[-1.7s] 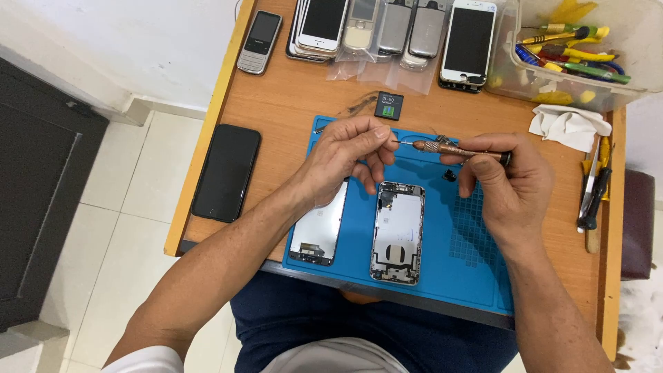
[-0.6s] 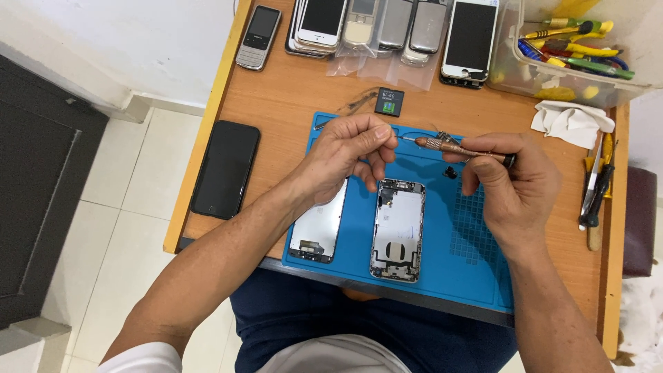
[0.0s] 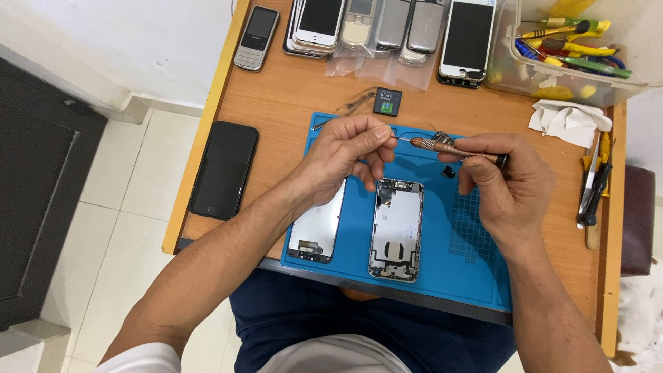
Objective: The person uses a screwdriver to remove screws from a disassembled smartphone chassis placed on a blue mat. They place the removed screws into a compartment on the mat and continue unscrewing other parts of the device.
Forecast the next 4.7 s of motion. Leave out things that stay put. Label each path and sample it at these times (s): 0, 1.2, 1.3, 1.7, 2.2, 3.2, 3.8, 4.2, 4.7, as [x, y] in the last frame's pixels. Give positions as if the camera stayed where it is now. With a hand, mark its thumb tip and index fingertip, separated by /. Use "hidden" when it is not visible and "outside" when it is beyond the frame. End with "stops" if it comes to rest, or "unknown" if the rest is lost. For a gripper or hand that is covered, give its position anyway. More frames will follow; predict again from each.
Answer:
copper precision screwdriver: [452, 150] [459, 142] [459, 142] [460, 140] [451, 144] [445, 142] [444, 143] [443, 143] [427, 142]
left hand: [387, 130]/[393, 146] [386, 124]/[398, 145] [388, 128]/[396, 145] [363, 109]/[361, 114] [365, 132]/[366, 123] [366, 136]/[373, 128] [366, 138]/[375, 123] [364, 136]/[374, 132] [364, 136]/[365, 123]
right hand: [470, 152]/[462, 146] [487, 138]/[472, 136] [485, 139]/[471, 137] [481, 139]/[469, 135] [465, 142]/[456, 139] [460, 142]/[451, 137] [458, 144]/[450, 137] [452, 140]/[446, 136] [433, 147]/[428, 139]

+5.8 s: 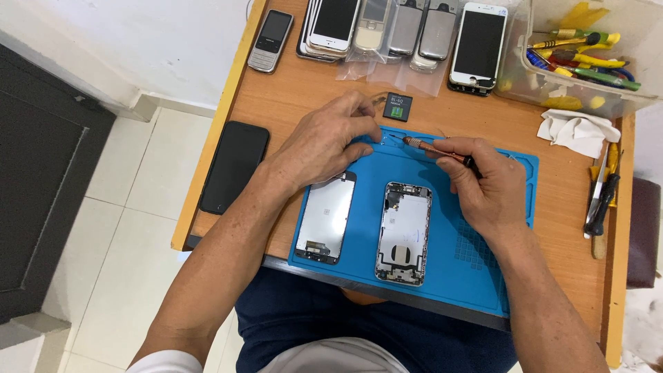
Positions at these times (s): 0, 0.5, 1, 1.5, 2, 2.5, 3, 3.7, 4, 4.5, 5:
copper precision screwdriver: [436, 150] [435, 151] [432, 151] [425, 154] [426, 152] [458, 143] [457, 143] [463, 144] [464, 150] [460, 150] [457, 151]
left hand: [366, 147]/[376, 140] [367, 148]/[376, 134] [366, 147]/[377, 138] [368, 148]/[376, 129] [367, 145]/[379, 125] [383, 122]/[387, 130] [388, 127]/[397, 134] [389, 126]/[392, 139] [392, 130]/[394, 147] [373, 123]/[367, 128] [358, 131]/[371, 127]
right hand: [443, 154]/[438, 145] [442, 157]/[438, 148] [442, 156]/[435, 146] [432, 159]/[425, 148] [437, 156]/[430, 147] [478, 145]/[467, 137] [479, 146]/[468, 138] [487, 147]/[476, 140] [486, 159]/[473, 147] [479, 156]/[469, 145] [473, 156]/[465, 146]

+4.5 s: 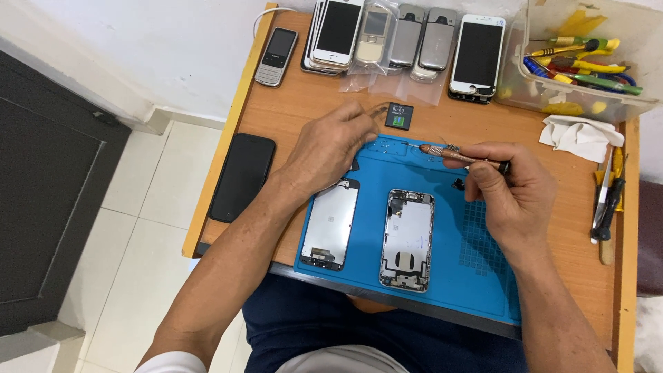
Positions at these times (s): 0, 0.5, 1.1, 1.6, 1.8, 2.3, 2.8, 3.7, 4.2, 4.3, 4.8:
copper precision screwdriver: [459, 157] [457, 158] [456, 158] [454, 159] [450, 159] [424, 157] [420, 159] [450, 152] stops
left hand: [374, 133]/[369, 138] [361, 141]/[373, 136] [361, 140]/[374, 134] [364, 142]/[378, 144] [360, 139]/[377, 133] [359, 133]/[372, 139] [362, 133]/[372, 135] [380, 130]/[385, 138] [386, 137]/[393, 146] [387, 136]/[394, 146] [388, 138]/[388, 152]
right hand: [477, 162]/[468, 152] [472, 163]/[464, 153] [471, 163]/[462, 153] [469, 164]/[459, 153] [464, 162]/[455, 153] [433, 162]/[426, 152] [429, 165]/[421, 152] [470, 150]/[457, 144] [471, 153]/[459, 148] stops

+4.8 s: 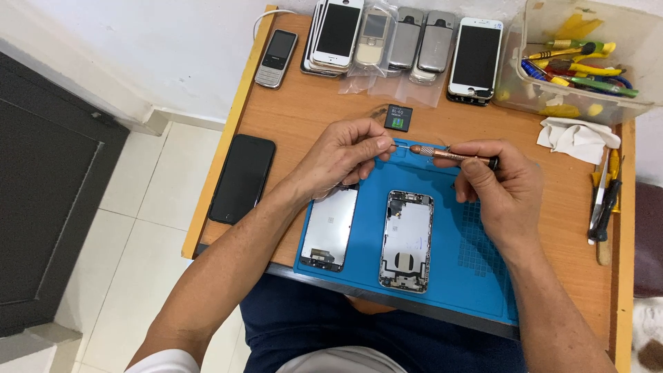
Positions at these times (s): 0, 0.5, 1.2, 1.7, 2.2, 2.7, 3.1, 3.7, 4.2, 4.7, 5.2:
copper precision screwdriver: [449, 155] [455, 160] [461, 165] [461, 159] [456, 159] [456, 159] [455, 159] [453, 160] [450, 160] [425, 165] [430, 161]
left hand: [387, 139]/[387, 153] [388, 141]/[389, 157] [386, 141]/[390, 155] [374, 141]/[373, 145] [361, 143]/[376, 143] [354, 146]/[375, 148] [356, 144]/[374, 147] [356, 144]/[376, 148] [360, 144]/[377, 143] [354, 137]/[370, 141] [368, 132]/[381, 129]
right hand: [467, 155]/[456, 150] [474, 166]/[464, 156] [481, 170]/[471, 161] [478, 165]/[468, 155] [474, 163]/[464, 155] [473, 165]/[462, 154] [472, 165]/[462, 155] [469, 165]/[460, 155] [463, 165]/[454, 155] [434, 169]/[427, 159] [440, 169]/[433, 158]

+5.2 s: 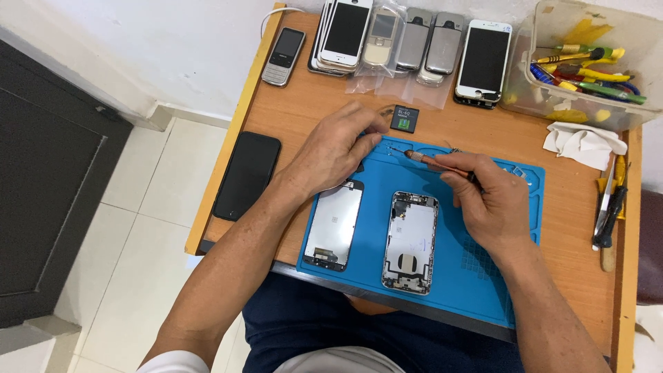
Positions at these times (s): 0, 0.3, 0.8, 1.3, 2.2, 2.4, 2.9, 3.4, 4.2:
copper precision screwdriver: [436, 163] [441, 160] [441, 162] [442, 162] [467, 151] [462, 157] [460, 157] [461, 159] [452, 162]
left hand: [375, 132]/[388, 130] [382, 131]/[391, 133] [387, 137]/[393, 146] [392, 146]/[394, 149] [406, 146]/[416, 135] [370, 134]/[391, 132] [381, 147]/[402, 145] [373, 140]/[385, 148] [367, 137]/[381, 144]
right hand: [446, 171]/[440, 160] [458, 172]/[446, 161] [458, 172]/[446, 162] [458, 172]/[444, 161] [483, 162]/[476, 149] [476, 164]/[468, 153] [473, 165]/[466, 153] [474, 164]/[467, 154] [463, 169]/[456, 158]

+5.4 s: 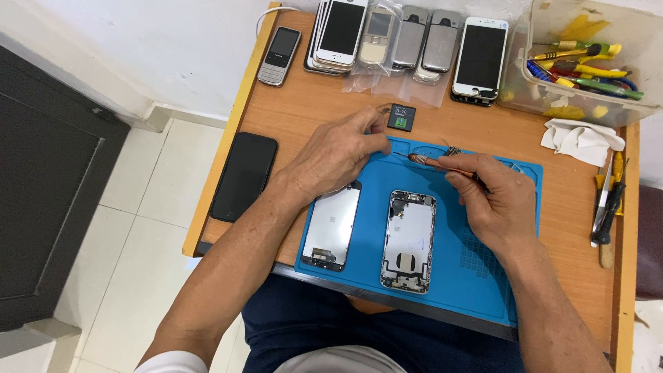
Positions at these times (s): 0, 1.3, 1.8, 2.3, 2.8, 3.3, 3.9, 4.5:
left hand: [377, 145]/[386, 150] [365, 136]/[377, 141] stops

